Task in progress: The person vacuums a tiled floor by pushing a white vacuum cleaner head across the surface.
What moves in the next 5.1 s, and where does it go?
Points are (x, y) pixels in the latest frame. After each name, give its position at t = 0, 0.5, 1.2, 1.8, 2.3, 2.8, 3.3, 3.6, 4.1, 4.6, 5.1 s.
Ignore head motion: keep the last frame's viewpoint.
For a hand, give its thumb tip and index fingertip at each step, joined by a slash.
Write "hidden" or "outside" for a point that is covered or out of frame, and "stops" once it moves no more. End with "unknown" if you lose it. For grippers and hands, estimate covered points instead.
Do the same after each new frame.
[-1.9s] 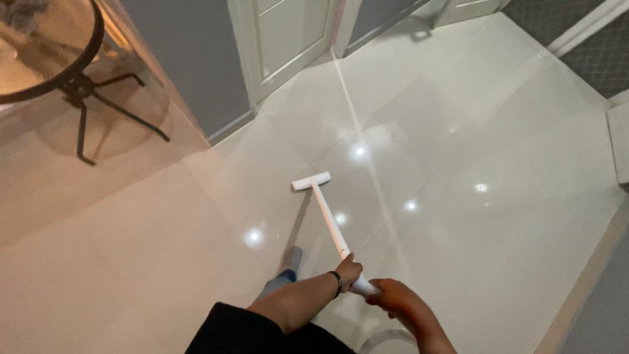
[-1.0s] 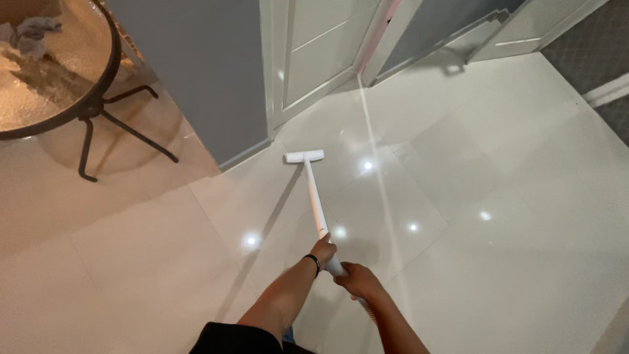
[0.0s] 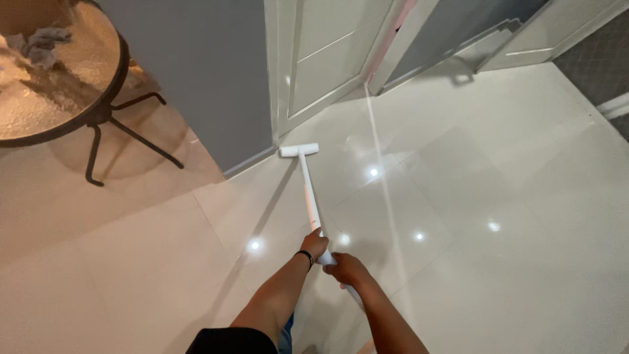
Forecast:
white vacuum cleaner with wand and floor head: (310, 198) (309, 267) (287, 236) (273, 206) (274, 276) (266, 286) (204, 244) (188, 242) (212, 286) (197, 310) (163, 274)
left hand: (324, 239)/(319, 227) (346, 314)/(331, 290) (316, 272)/(306, 255) (303, 241)/(293, 228) (319, 316)/(309, 294) (314, 324)/(306, 304) (247, 277)/(245, 262) (231, 278)/(229, 262) (272, 321)/(261, 299) (267, 339)/(255, 315) (225, 300)/(203, 287)
right hand: (326, 268)/(329, 262) outside (325, 312)/(322, 303) (308, 276)/(304, 268) outside/(325, 338) outside/(324, 347) (247, 324)/(247, 307) (227, 322)/(230, 303) outside/(269, 348) outside (206, 353)/(213, 345)

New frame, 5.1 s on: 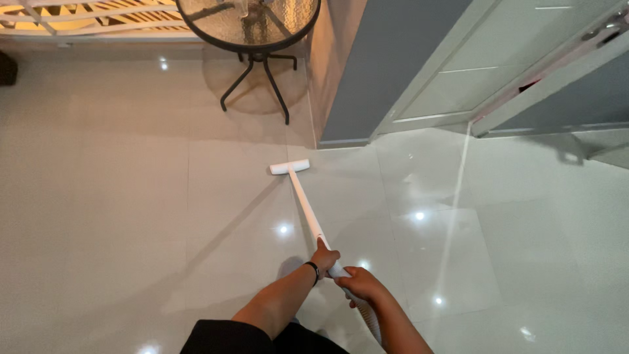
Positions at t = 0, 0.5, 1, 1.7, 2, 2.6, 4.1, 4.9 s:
white vacuum cleaner with wand and floor head: (308, 209) (316, 183) (321, 175) (316, 221) (303, 244) (310, 226) (280, 253) (287, 268)
left hand: (338, 254)/(318, 238) (342, 228)/(322, 213) (342, 219)/(323, 202) (347, 271)/(324, 251) (332, 300)/(312, 275) (330, 282)/(312, 258) (282, 323)/(275, 287) (273, 338)/(272, 298)
right hand: (336, 281)/(335, 280) (343, 246)/(342, 249) (342, 233)/(342, 237) (341, 297)/(342, 296) (323, 332)/(326, 328) (318, 303)/(319, 300) (259, 343)/(265, 340) outside

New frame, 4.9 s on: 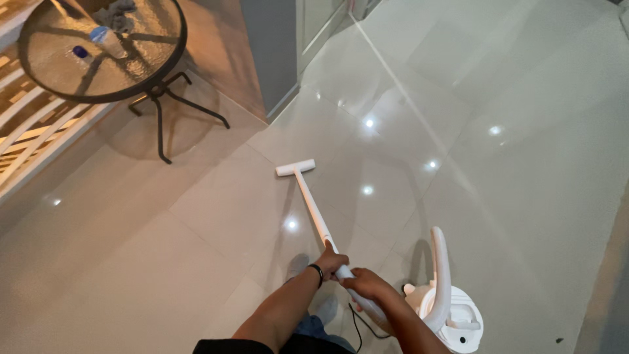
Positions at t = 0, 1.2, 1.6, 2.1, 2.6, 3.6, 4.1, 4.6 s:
white vacuum cleaner with wand and floor head: (313, 208) (340, 204) (355, 244) (369, 262) (357, 228) (394, 278) (393, 250) (401, 237)
left hand: (348, 261)/(322, 241) (358, 262)/(336, 237) (379, 309)/(351, 279) (390, 327)/(363, 295) (377, 280)/(352, 255) (424, 338)/(391, 308) (411, 298)/(384, 273) (414, 285)/(388, 258)
right hand: (342, 280)/(346, 282) (350, 281)/(355, 283) (374, 337)/(376, 337) outside (374, 305)/(380, 305) outside (422, 344)/(428, 328) (423, 332)/(433, 311)

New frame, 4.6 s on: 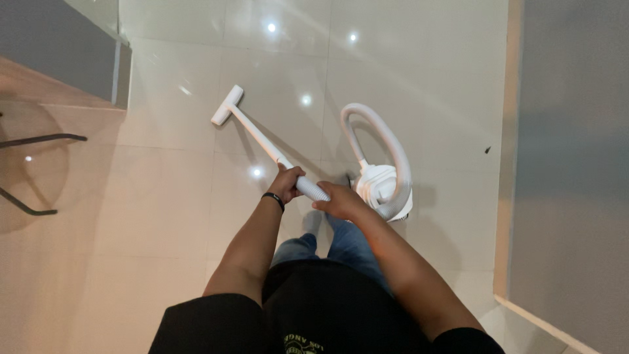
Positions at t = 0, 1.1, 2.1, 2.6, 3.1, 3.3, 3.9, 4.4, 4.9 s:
white vacuum cleaner with wand and floor head: (259, 138) (265, 124) (281, 169) (298, 170) (315, 179) (336, 186) (373, 195) (351, 166) (348, 158)
left hand: (303, 173)/(277, 164) (311, 154)/(285, 153) (324, 199)/(296, 189) (336, 200)/(315, 189) (364, 215)/(337, 202) (386, 226)/(354, 214) (417, 241)/(382, 223) (387, 203)/(363, 192) (396, 192)/(370, 182)
right hand: (313, 207)/(319, 183) (324, 180)/(327, 168) (338, 232)/(340, 219) (350, 240)/(354, 220) (380, 253)/(384, 239) (406, 265)/(409, 249) (435, 279)/(435, 262) (391, 228)/(392, 228) (398, 213)/(398, 214)

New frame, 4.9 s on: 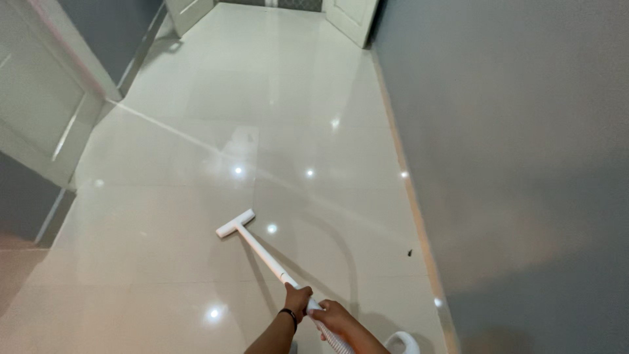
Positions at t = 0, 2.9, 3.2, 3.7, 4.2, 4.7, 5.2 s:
white vacuum cleaner with wand and floor head: (265, 257) (376, 272) (372, 265) (351, 242) (343, 242) (357, 286) (363, 306)
left hand: (312, 288)/(290, 281) (428, 314)/(395, 297) (417, 305)/(390, 295) (392, 276)/(363, 266) (384, 280)/(360, 271) (411, 341)/(376, 320) outside/(381, 343)

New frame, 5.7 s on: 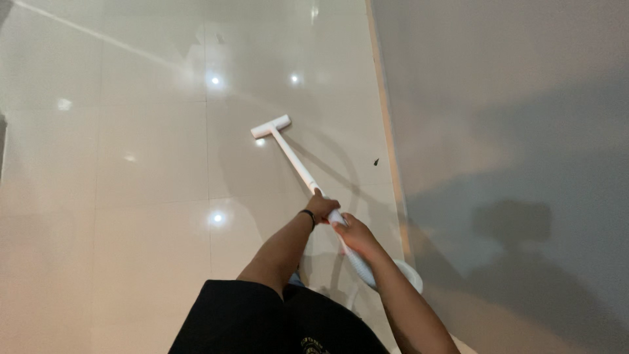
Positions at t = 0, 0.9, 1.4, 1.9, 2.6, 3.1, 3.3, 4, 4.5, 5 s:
white vacuum cleaner with wand and floor head: (297, 163) (325, 217) (342, 235) (343, 205) (340, 178) (351, 228) (356, 232) (357, 191) (356, 188) (362, 230)
left hand: (339, 205)/(313, 189) (375, 268)/(341, 246) (399, 295)/(361, 269) (371, 263)/(347, 238) (365, 231)/(344, 209) (390, 293)/(362, 264) (397, 302)/(369, 271) (385, 245)/(360, 220) (384, 242)/(360, 217) (401, 291)/(372, 261)
right hand: (334, 222)/(339, 217) (375, 301)/(379, 289) (401, 329)/(401, 317) (362, 289)/(368, 282) (356, 256)/(360, 247) (388, 328)/(390, 311) (395, 338)/(399, 320) (385, 271)/(384, 264) (383, 268)/(384, 265) (401, 327)/(403, 316)

